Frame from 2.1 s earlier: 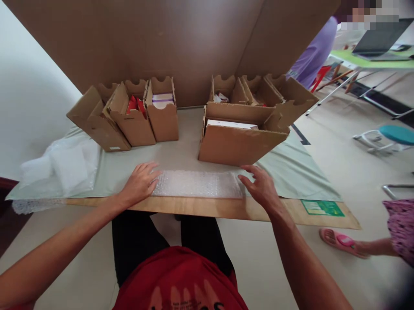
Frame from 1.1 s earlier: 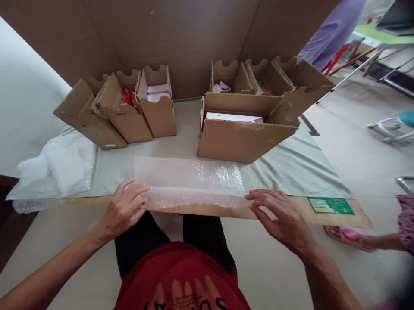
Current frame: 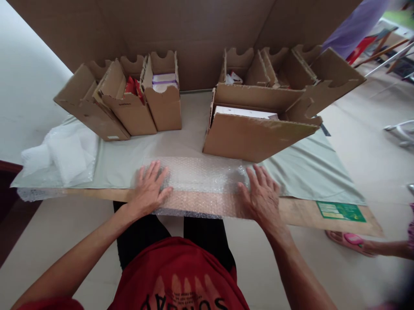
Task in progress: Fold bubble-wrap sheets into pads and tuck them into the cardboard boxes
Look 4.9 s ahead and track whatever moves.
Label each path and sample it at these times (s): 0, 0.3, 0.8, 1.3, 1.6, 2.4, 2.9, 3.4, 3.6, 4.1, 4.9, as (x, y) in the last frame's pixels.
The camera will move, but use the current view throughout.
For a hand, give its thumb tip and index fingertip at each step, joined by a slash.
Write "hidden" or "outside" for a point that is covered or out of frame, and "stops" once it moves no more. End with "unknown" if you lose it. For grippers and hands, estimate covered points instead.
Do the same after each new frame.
long bubble-wrap sheet: (197, 187) (193, 187) (192, 187) (192, 186) (190, 178) (191, 176) (190, 176) (190, 192) (190, 192) (182, 172) (180, 167)
left hand: (169, 186)/(168, 169) (182, 187)/(183, 170) (149, 223)/(155, 198) (141, 200)/(147, 200) (143, 184)/(144, 188) (144, 177)/(139, 170) (140, 173)/(138, 173) (166, 157)/(172, 144) (170, 216)/(189, 205) (173, 187)/(172, 196) (170, 183)/(167, 166)
right hand: (237, 182)/(242, 167) (203, 185)/(203, 171) (245, 222)/(244, 198) (244, 219)/(238, 205) (241, 200)/(239, 186) (236, 174)/(244, 166) (237, 185)/(239, 184) (205, 230)/(214, 210) (207, 229)/(216, 208) (201, 194)/(210, 167) (194, 178)/(198, 159)

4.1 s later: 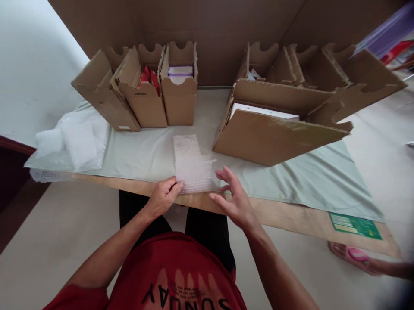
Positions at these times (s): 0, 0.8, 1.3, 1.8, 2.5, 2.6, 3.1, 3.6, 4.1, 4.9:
long bubble-wrap sheet: (192, 168) (189, 163) (189, 165) (186, 163) (186, 161) (186, 159) (182, 183) (199, 194) outside (336, 109)
left hand: (182, 182)/(180, 192) (178, 178)/(176, 161) (186, 194)/(188, 178) (175, 183)/(179, 181) (176, 169)/(174, 162) (174, 167)/(170, 159) (177, 180)/(173, 169) (200, 200)/(193, 170) (236, 132)/(256, 103) (237, 120)/(249, 117)
right hand: (211, 192)/(222, 166) (203, 176)/(209, 157) (201, 185)/(194, 184) (199, 182)/(195, 176) (193, 182)/(186, 174) (194, 178)/(187, 173) (191, 185)/(186, 188) (201, 195)/(202, 194) outside (324, 114)/(322, 107)

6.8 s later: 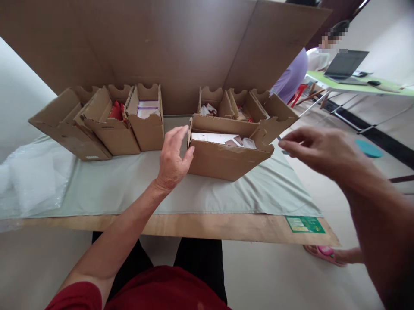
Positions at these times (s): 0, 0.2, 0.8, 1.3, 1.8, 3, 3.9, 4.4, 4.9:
cardboard box with white carton: (228, 150) (227, 151) (169, 145) (170, 147) (171, 145) (176, 137) (181, 127) (184, 122) (185, 120)
left hand: (190, 147)/(188, 127) (198, 159)/(190, 136) (175, 207)/(155, 184) (175, 200)/(164, 176) (179, 199)/(172, 175) (175, 179)/(157, 159) (174, 161)/(175, 151) (175, 146)/(171, 135) (164, 187)/(166, 175)
right hand: (280, 144)/(281, 146) (251, 168)/(252, 153) (195, 135)/(204, 111) (191, 151)/(192, 133) (187, 153)/(188, 135) (193, 113)/(192, 106) (219, 130)/(219, 130) (221, 131)/(220, 128) (202, 178)/(198, 169)

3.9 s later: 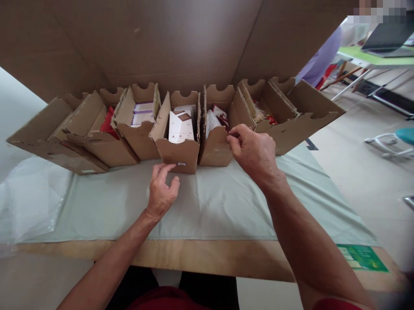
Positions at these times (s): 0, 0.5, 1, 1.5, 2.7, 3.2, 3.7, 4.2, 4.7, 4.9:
cardboard box with white carton: (179, 135) (184, 127) (185, 123) stops
left hand: (174, 175)/(174, 164) (176, 155)/(171, 143) (164, 204)/(166, 190) (145, 237)/(145, 215) unknown
right hand: (229, 135)/(229, 134) (230, 136)/(229, 131) (208, 194)/(204, 182) (206, 201)/(203, 187) (209, 200)/(205, 186) (212, 203)/(205, 184) (212, 201)/(207, 189) (218, 181)/(213, 176) (226, 162)/(226, 152) (213, 158)/(211, 154)

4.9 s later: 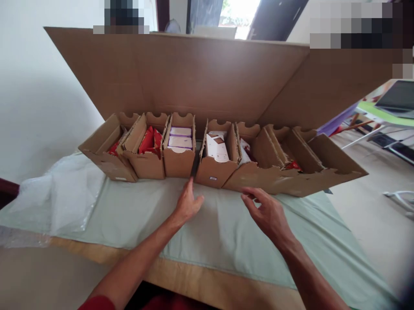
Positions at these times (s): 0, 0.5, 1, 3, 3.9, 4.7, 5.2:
cardboard box with purple-and-white packs: (179, 147) (182, 153) (182, 155) (253, 188) (272, 197) stops
square bubble-wrap sheet: hidden hidden hidden hidden (68, 196) (130, 229) (180, 222)
left hand: (201, 196)/(192, 177) (163, 212)/(159, 199) (162, 213)/(157, 200) (204, 184)/(200, 173) (98, 211)/(94, 200) (91, 246)/(106, 228) (148, 242)/(148, 233)
right hand: (241, 194)/(238, 189) (195, 173)/(194, 175) (190, 173)/(187, 171) (254, 212)/(267, 208) (229, 235)/(229, 225) (185, 238)/(184, 221) (213, 232)/(220, 215)

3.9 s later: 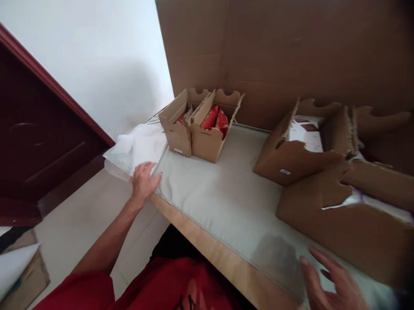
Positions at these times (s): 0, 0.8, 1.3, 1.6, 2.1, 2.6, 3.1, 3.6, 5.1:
square bubble-wrap sheet: (146, 155) (189, 196) (229, 211) (230, 214) (224, 218) (219, 212) (224, 215) (225, 225) (228, 225)
left hand: (162, 173)/(160, 164) (162, 195)/(172, 188) (196, 214)/(196, 207) (200, 211)/(205, 200) (198, 214)/(214, 209) (216, 211)/(224, 200) (212, 216)/(220, 204) (205, 211)/(218, 205) (200, 218)/(200, 214)
right hand: (292, 253)/(293, 242) (237, 228)/(235, 212) (269, 239)/(281, 226) (266, 241)/(272, 228) (251, 252)/(245, 232) (227, 214)/(224, 199) (237, 216)/(233, 202) (254, 264)/(248, 251) (247, 284)/(253, 239)

